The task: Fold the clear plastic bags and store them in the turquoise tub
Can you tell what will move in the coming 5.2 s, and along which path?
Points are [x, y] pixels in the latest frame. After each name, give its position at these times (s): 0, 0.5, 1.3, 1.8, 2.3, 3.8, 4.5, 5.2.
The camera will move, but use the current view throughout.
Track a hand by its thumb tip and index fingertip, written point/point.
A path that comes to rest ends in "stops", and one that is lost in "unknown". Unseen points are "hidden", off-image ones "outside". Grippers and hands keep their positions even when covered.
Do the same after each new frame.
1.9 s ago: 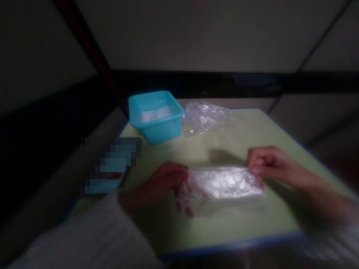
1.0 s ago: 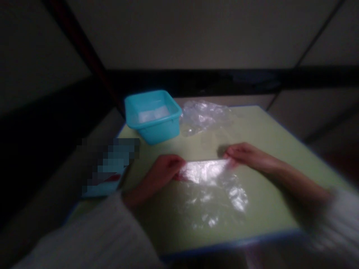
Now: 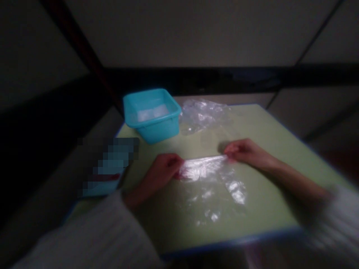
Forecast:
clear plastic bag: [209, 188] [209, 187] [210, 187] [212, 187] [208, 189] [192, 190] [189, 191] [196, 190]
left hand: [186, 162]/[180, 171] [190, 172]/[193, 156] [202, 197]/[204, 166] [189, 172]/[193, 159] [188, 171]/[192, 161] [182, 162]/[185, 151] [177, 157]/[180, 150] [173, 153]/[175, 149]
right hand: [226, 156]/[226, 155] [222, 169]/[209, 151] [222, 188]/[207, 160] [228, 155]/[215, 154] [226, 156]/[217, 153] [221, 196]/[200, 159] unknown

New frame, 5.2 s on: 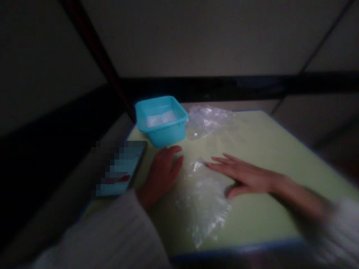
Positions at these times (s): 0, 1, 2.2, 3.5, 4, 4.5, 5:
clear plastic bag: [202, 194] [208, 193] [211, 189] [211, 187] [211, 186] [211, 184] [212, 181]
left hand: [180, 158]/[182, 153] [185, 165]/[188, 156] stops
right hand: [228, 201]/[209, 165] [233, 197]/[215, 164] [224, 178]/[214, 152] [225, 184]/[214, 154] [226, 177]/[218, 148] [225, 173]/[219, 144] [229, 168]/[223, 143]

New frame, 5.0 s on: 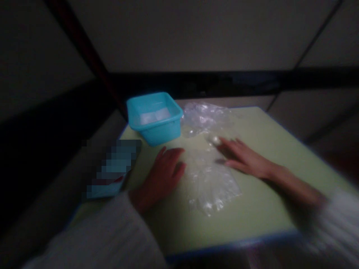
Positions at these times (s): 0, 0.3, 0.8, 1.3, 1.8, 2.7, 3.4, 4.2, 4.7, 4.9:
left hand: [182, 164]/[185, 153] [183, 165]/[187, 154] [184, 166]/[189, 157] [190, 172]/[193, 157] [211, 192]/[203, 160] [189, 166]/[194, 160] [191, 162]/[195, 171] stops
right hand: [226, 165]/[219, 139] [223, 177]/[212, 149] unknown

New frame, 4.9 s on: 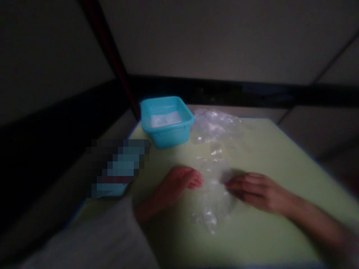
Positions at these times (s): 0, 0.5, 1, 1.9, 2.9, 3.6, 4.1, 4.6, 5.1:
clear plastic bag: [212, 191] [210, 184] [212, 171] [210, 171] [210, 170] [209, 171] [207, 176] [203, 169] [202, 169]
left hand: [198, 171]/[202, 182] [191, 169]/[194, 180] [189, 168]/[190, 178] [188, 167]/[190, 166] [187, 167]/[189, 164] [188, 179]/[190, 158] [197, 187]/[206, 169] [212, 226]/[223, 189] [213, 223]/[222, 185]
right hand: [242, 197]/[231, 197] [241, 196]/[229, 190] [233, 173]/[234, 171] [230, 165]/[230, 154] [228, 181]/[220, 159] [240, 172]/[229, 159] [240, 178]/[227, 172] [240, 186]/[228, 186] [238, 188]/[227, 188]

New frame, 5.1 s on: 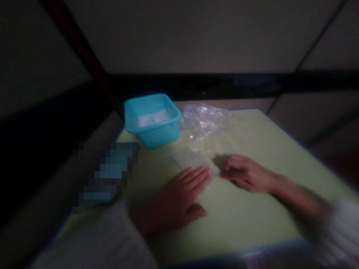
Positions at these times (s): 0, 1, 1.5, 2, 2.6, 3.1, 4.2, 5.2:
left hand: [208, 217]/[215, 179] [208, 219]/[217, 184] [208, 225]/[214, 181] [208, 226]/[214, 183] [198, 187]/[209, 169] [200, 189]/[210, 172] [187, 168]/[194, 154] [179, 169]/[185, 153]
right hand: [230, 180]/[219, 181] [228, 180]/[218, 180] [229, 180]/[215, 177] [228, 183]/[212, 177] [221, 218]/[198, 194] [220, 218]/[198, 195] [220, 217]/[197, 195] [231, 185]/[217, 182]

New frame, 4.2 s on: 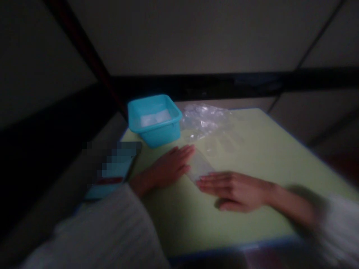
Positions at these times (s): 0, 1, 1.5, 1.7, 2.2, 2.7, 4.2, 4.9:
left hand: [187, 166]/[194, 152] [180, 167]/[185, 152] [179, 169]/[186, 158] [191, 184]/[199, 170] [199, 207]/[210, 181] [200, 209]/[210, 180] [201, 212]/[211, 180] [201, 209]/[209, 175]
right hand: [219, 213]/[197, 191] [230, 181]/[216, 179] [225, 182]/[215, 180] [225, 181]/[215, 179] [224, 181]/[221, 183] [227, 184]/[216, 182] [217, 179]/[219, 183] [219, 180]/[221, 184]

